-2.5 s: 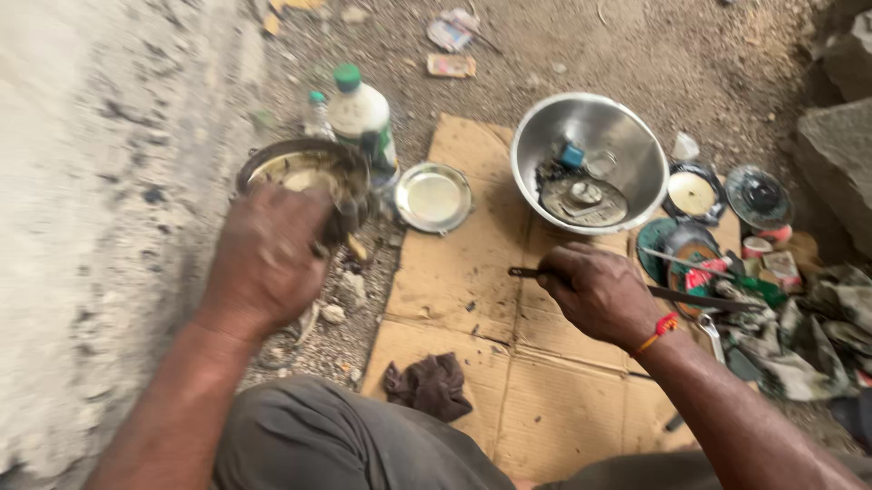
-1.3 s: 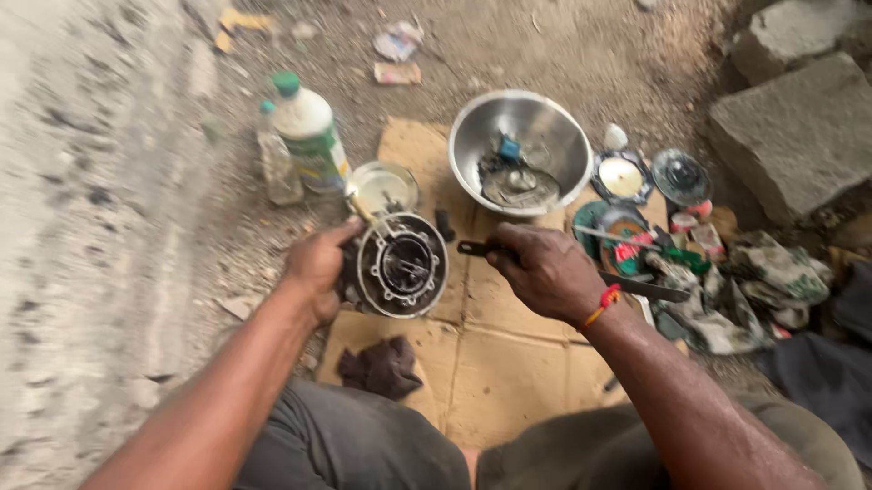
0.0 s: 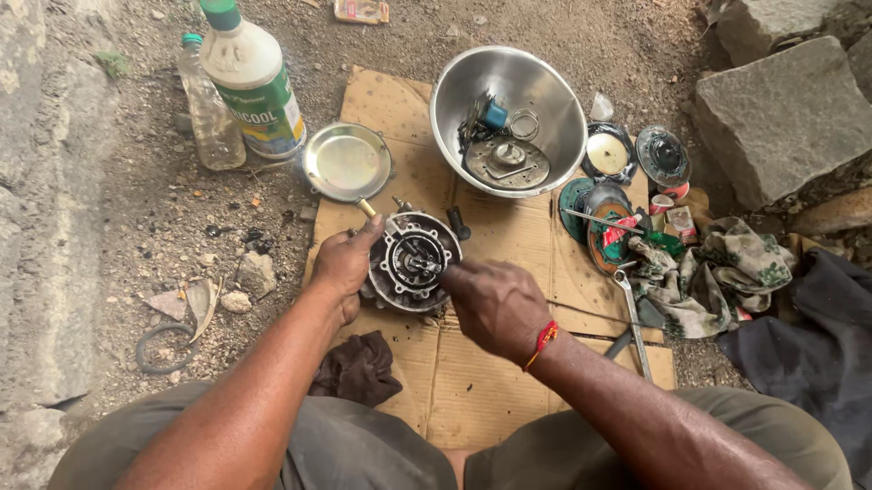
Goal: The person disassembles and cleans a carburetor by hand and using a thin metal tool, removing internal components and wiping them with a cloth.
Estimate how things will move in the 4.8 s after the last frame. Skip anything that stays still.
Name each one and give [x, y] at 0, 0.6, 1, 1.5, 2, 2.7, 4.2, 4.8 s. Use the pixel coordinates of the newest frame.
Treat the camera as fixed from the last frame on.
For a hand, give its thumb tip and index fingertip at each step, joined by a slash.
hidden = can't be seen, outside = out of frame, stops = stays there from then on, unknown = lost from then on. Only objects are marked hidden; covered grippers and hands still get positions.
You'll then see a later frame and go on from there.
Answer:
flat metal hacksaw blade: hidden [550, 312] [567, 287] [567, 285] [566, 284] [570, 285] [571, 281] [565, 287]
right hand: [460, 282]/[459, 288] [454, 283]/[452, 285] [458, 278]/[454, 264] [470, 280]/[454, 265] [464, 280]/[445, 264] [462, 281]/[442, 269] [472, 274]/[464, 267] [470, 273]/[462, 262]

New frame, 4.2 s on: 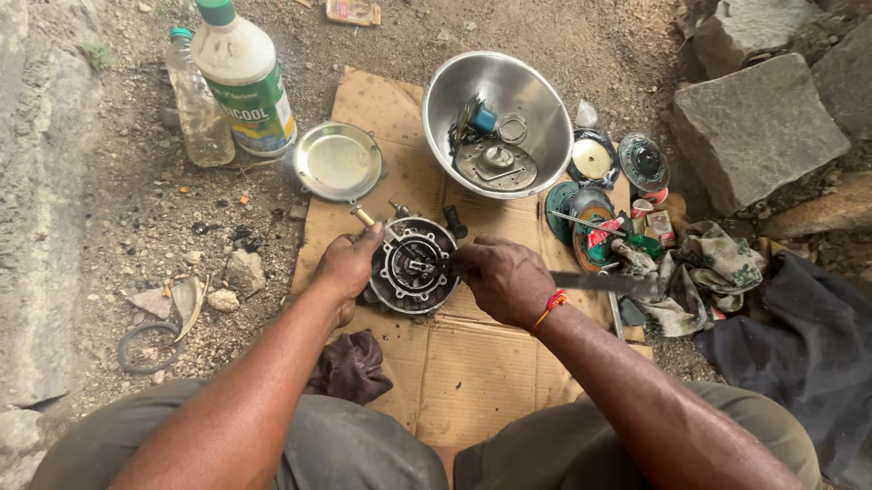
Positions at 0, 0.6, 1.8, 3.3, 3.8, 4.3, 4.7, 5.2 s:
flat metal hacksaw blade: [561, 279] [556, 285] [544, 305] [564, 286] [547, 311] [558, 304] [551, 315] [551, 340]
right hand: [465, 272]/[457, 265] [463, 271]/[454, 260] [437, 281]/[436, 272] [456, 277]/[458, 270] [452, 282]/[451, 274] [455, 285]/[452, 274] [450, 288]/[449, 277] [449, 279]/[448, 269]

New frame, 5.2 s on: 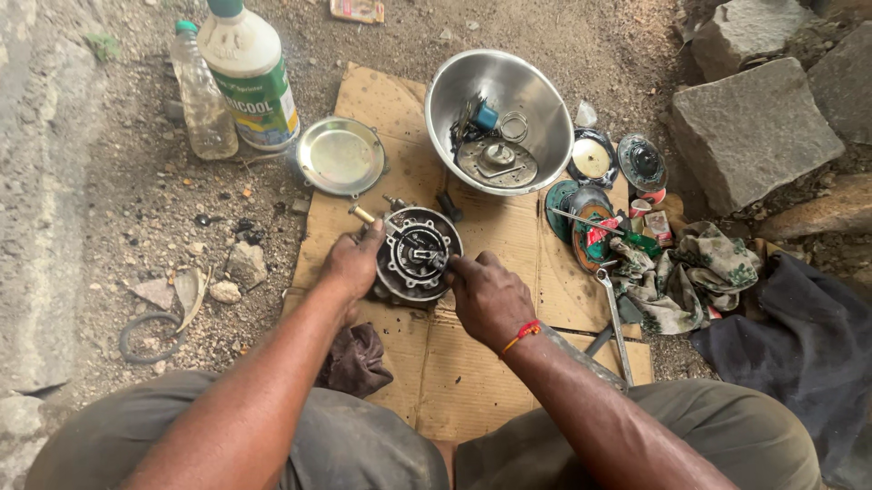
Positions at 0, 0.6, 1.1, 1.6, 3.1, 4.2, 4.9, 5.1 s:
flat metal hacksaw blade: [552, 338] [559, 332] [555, 322] [548, 335] [557, 329] [579, 293] [576, 297] [570, 306]
left hand: [381, 222]/[371, 243] [382, 224]/[379, 244] [383, 226]/[372, 246] [384, 226]/[373, 250] [387, 228]/[371, 249] [387, 222]/[362, 243] [410, 214]/[385, 234] [404, 210]/[389, 233]
right hand: [451, 276]/[451, 266] [458, 279]/[455, 270] [459, 275]/[457, 270] [457, 274]/[455, 267] [457, 266]/[459, 264] [466, 262]/[473, 261] [460, 271]/[466, 270] [455, 275]/[457, 272]

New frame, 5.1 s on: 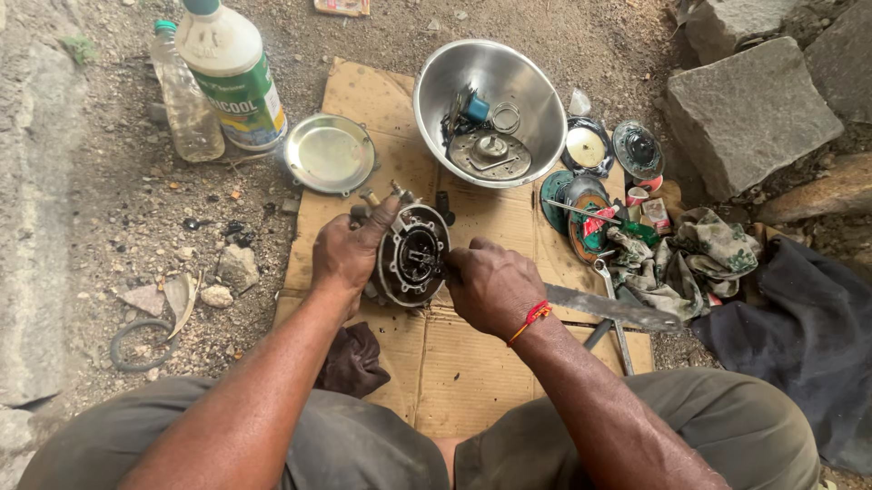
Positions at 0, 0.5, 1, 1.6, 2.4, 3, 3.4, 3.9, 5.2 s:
round metal carburetor body: [411, 253] [409, 268] [413, 269] [416, 270] [408, 261] [405, 253] [424, 270] [432, 260] [432, 260]
flat metal hacksaw blade: [563, 297] [540, 336] hidden hidden [471, 367] [466, 290] [463, 234] [512, 225] [489, 255]
dark brown rag: [354, 361] [354, 361] [354, 361] [354, 361] [354, 361] [354, 361] [354, 361] [374, 359] [304, 167]
left hand: [391, 205]/[377, 228] [415, 227]/[385, 241] [397, 224]/[373, 239] [396, 226]/[370, 246] [375, 218]/[363, 239] [348, 203]/[352, 235] [380, 212]/[385, 239] [371, 376]/[354, 355] [320, 160]/[299, 129]
right hand: [445, 269]/[447, 266] [436, 295]/[438, 295] [430, 302]/[441, 283] [422, 309]/[429, 312] [453, 242]/[432, 264] [434, 253]/[428, 266] [468, 251]/[476, 244] [510, 239]/[519, 226] [479, 273]/[493, 256]

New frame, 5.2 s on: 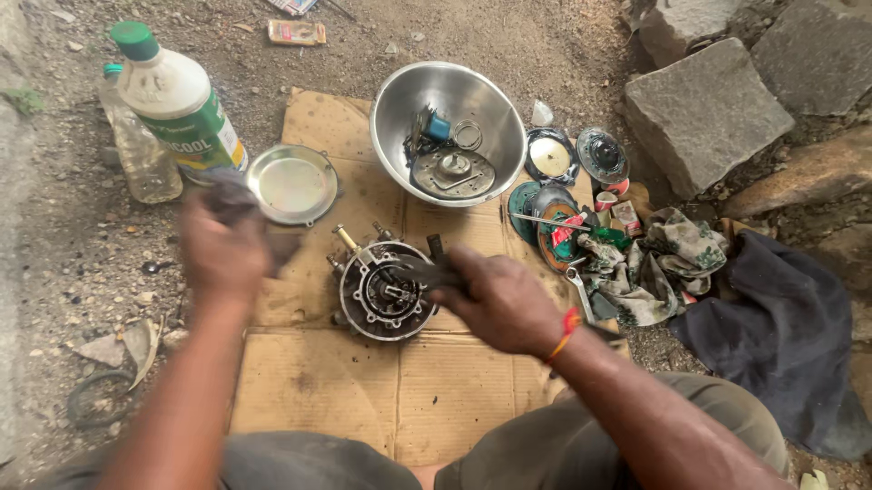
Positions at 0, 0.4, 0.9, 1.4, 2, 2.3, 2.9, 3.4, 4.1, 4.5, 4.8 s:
flat metal hacksaw blade: [450, 278] [522, 316] [513, 342] stops
dark brown rag: [243, 211] [293, 356] [316, 367] stops
green-handled screwdriver: [583, 227] [583, 227] [583, 227] [583, 227] [583, 227] [583, 227] [583, 227] [577, 231] [600, 211] [579, 112] [398, 186]
left hand: [267, 198]/[242, 169] [315, 352]/[287, 319] [356, 260]/[333, 222] [310, 293]/[297, 298] [390, 349]/[389, 353] [316, 272]/[299, 265] [329, 276]/[315, 267] [312, 264]/[294, 260] [314, 251]/[292, 243] [370, 238]/[375, 219] [385, 257]/[400, 232]
right hand: [439, 298]/[454, 279] [457, 363]/[467, 345] [425, 328]/[422, 317] [443, 277]/[442, 257] [438, 271]/[439, 246] [441, 288]/[436, 263] [453, 280]/[452, 258] [619, 217]/[610, 219] [641, 178]/[637, 184] [668, 28]/[605, 63] [452, 100]/[415, 127]

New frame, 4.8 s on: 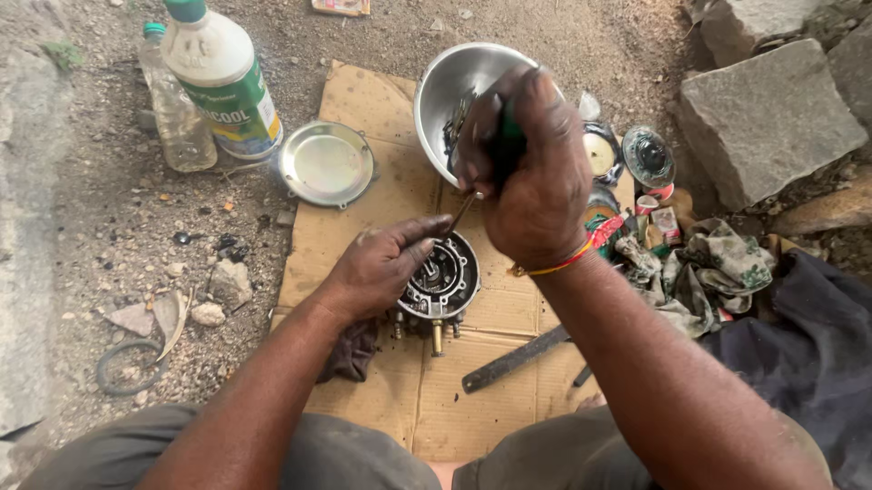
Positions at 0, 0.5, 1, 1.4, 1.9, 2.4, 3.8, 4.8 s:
green-handled screwdriver: [485, 174] [495, 173] [509, 177] [496, 179] [500, 164] hidden hidden hidden
left hand: [430, 243]/[446, 218] [427, 248]/[443, 231] [428, 252]/[448, 229] [424, 250]/[438, 225] [404, 221]/[410, 200] [413, 199]/[419, 181] [534, 73]/[538, 75] [606, 126]/[567, 150]
right hand: [545, 86]/[493, 111] [557, 89]/[511, 120] [573, 96]/[529, 134] [530, 113]/[482, 150] [548, 91]/[503, 126] [543, 103]/[501, 146] [434, 117]/[454, 88] [520, 228]/[540, 172]

